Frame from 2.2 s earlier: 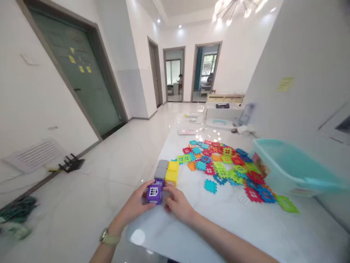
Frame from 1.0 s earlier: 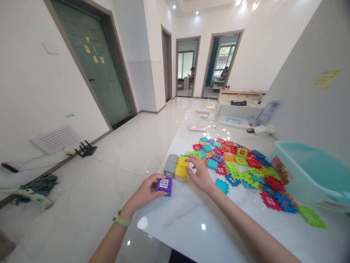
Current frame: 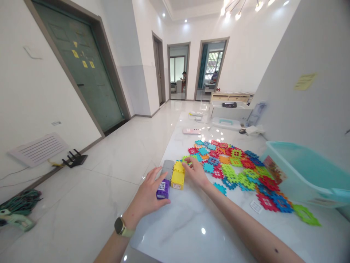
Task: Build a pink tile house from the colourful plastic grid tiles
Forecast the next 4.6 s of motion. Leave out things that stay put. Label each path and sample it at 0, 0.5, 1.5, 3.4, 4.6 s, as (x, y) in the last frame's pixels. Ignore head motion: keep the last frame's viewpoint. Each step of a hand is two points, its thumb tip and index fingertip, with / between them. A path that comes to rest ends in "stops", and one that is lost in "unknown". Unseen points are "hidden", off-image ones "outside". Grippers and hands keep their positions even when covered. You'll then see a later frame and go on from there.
purple tile cube: (163, 188) (166, 182) (169, 169) stops
yellow tile house: (178, 175) (177, 170) (180, 159) (184, 159) (184, 159)
pink window tile: (267, 202) (267, 202) (267, 202) (267, 202) (228, 200)
left hand: (168, 201)/(168, 173) (169, 194)/(171, 170) (172, 177)/(173, 161) (287, 246)/(298, 254) (234, 200)/(236, 192)
right hand: (183, 163)/(183, 162) (175, 179)/(173, 164) (180, 160)/(182, 147) (306, 190)/(292, 186) (261, 194)/(259, 196)

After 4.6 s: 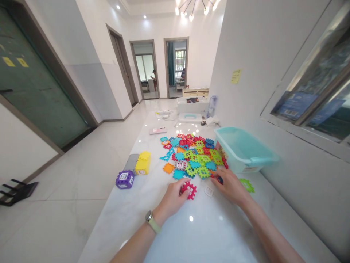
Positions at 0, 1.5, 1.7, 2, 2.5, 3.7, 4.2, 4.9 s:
pink window tile: (189, 191) (173, 194) (173, 195) (174, 196) (175, 198) (177, 197) hidden hidden
pink window tile: hidden (182, 194) (183, 194) (184, 194) (191, 198) (186, 196) (180, 199) (179, 198)
left hand: (189, 190)/(192, 182) (173, 203)/(176, 191) (172, 204)/(176, 191) (175, 206)/(179, 193) (177, 207)/(179, 190) (184, 212)/(185, 193) (173, 203)/(185, 193) (181, 212)/(185, 194)
right hand: (210, 178)/(211, 179) (188, 205)/(182, 189) (190, 201)/(184, 193) (184, 204)/(182, 191) (194, 204)/(188, 194) (188, 202)/(183, 192) (220, 174)/(212, 164) (218, 168)/(213, 164)

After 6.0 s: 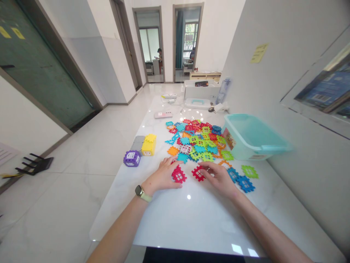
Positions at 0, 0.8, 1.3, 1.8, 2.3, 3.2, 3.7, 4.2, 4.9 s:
pink window tile: (179, 175) (183, 182) (185, 182) (176, 189) (179, 187) (182, 189) (184, 189) (184, 190) (181, 188)
pink window tile: (199, 173) (204, 169) (203, 170) (202, 172) (197, 176) (198, 177) (195, 179) (195, 177) (192, 176)
left hand: (180, 186)/(183, 162) (184, 195)/(188, 162) (187, 188)/(185, 166) (187, 184)/(186, 176) (181, 182)/(185, 174) (182, 183)/(186, 174) (182, 182)/(185, 174) (182, 184)/(186, 178) (180, 183)/(183, 173)
right hand: (202, 170)/(198, 165) (201, 172)/(198, 163) (202, 174)/(197, 166) (200, 176)/(196, 166) (198, 185)/(193, 171) (202, 186)/(191, 176) (197, 184)/(192, 178) (197, 183)/(191, 177) (219, 145)/(213, 141)

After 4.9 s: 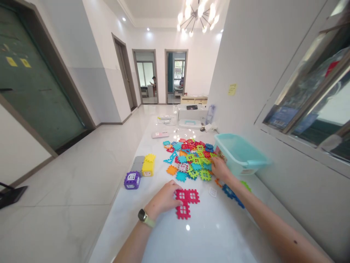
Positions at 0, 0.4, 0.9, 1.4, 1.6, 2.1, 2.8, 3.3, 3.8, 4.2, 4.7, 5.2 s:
pink window tile: (183, 210) (183, 211) (180, 207) (180, 202) (179, 200) (180, 200) (182, 201) (179, 198) hidden hidden hidden hidden
pink window tile: (193, 196) (193, 198) (190, 195) (189, 191) (186, 189) (189, 189) (190, 188) (190, 192) (190, 195) (190, 197) (187, 192) hidden
pink window tile: hidden hidden (208, 158) (202, 173) (194, 206) (195, 206) (191, 203) (189, 208) (191, 206) (190, 209) (189, 208) (183, 202)
left hand: (182, 205)/(184, 193) (182, 206)/(183, 194) (179, 199)/(180, 189) (185, 217)/(187, 192) (185, 214)/(185, 190) (187, 214)/(188, 190) (189, 215)/(191, 193) (185, 203)/(190, 189) (193, 226)/(193, 191) (193, 225)/(195, 196) (195, 224)/(195, 197) (187, 215)/(188, 191)
right hand: (214, 164)/(208, 160) (208, 156)/(204, 155) (208, 161)/(209, 161) (201, 177)/(198, 170) (195, 214)/(188, 202) (197, 212)/(192, 206) (194, 208)/(193, 210) (194, 194)/(191, 194) (198, 197)/(192, 202) (205, 179)/(200, 178) (189, 148)/(186, 146) (187, 150)/(188, 151)

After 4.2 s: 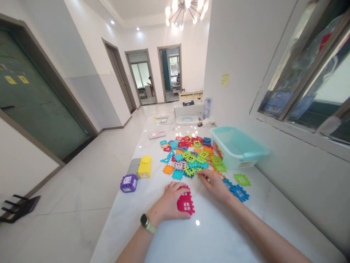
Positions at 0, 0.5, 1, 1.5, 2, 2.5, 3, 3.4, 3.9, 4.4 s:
pink window tile: (186, 195) (183, 190) hidden hidden hidden hidden (174, 185) (175, 190) stops
pink window tile: (186, 207) (185, 206) (179, 201) (176, 200) (174, 200) (174, 202) (174, 200) (174, 206) stops
pink window tile: hidden hidden (181, 142) (183, 192) (185, 189) stops
left hand: (190, 223)/(191, 193) (191, 222)/(191, 194) (183, 213)/(184, 189) (178, 212)/(180, 184) (175, 211)/(181, 188) (175, 211)/(182, 185) (175, 212)/(184, 191) (182, 191)/(180, 191) (182, 190)/(181, 190) (183, 196)/(180, 190)
right hand: (201, 175)/(196, 175) (185, 145)/(183, 143) (182, 147)/(184, 148) (186, 199)/(182, 188) (190, 195)/(183, 190) (185, 198)/(180, 189) (184, 195)/(181, 194) (187, 189)/(183, 188) (186, 146)/(182, 142) (195, 152)/(188, 149)

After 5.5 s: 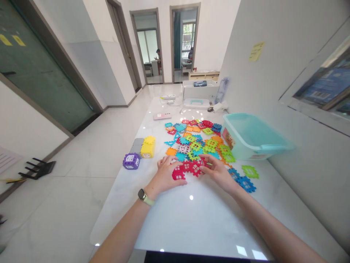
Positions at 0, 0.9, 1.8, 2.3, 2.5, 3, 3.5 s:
pink window tile: hidden hidden hidden (176, 171) (169, 169) hidden hidden
pink window tile: hidden hidden hidden (176, 183) (167, 181) hidden hidden
pink window tile: (178, 175) hidden hidden hidden (178, 183) (179, 182) (179, 186)
pink window tile: (186, 167) hidden hidden hidden (190, 172) (191, 172) (194, 181)
pink window tile: (197, 169) (189, 175) (186, 180) (187, 182) (190, 184) (191, 184) (190, 194)
left hand: (187, 184)/(184, 166) (186, 173)/(188, 167) (186, 178)/(189, 169) (182, 170)/(186, 167) (171, 162)/(175, 161) (185, 197)/(186, 168) (183, 202)/(191, 176)
right hand: (200, 166)/(198, 157) (190, 181)/(184, 170) (188, 185)/(184, 182) (189, 182)/(189, 185) (197, 171)/(197, 176) (195, 172)/(193, 176) (195, 173)/(191, 172)

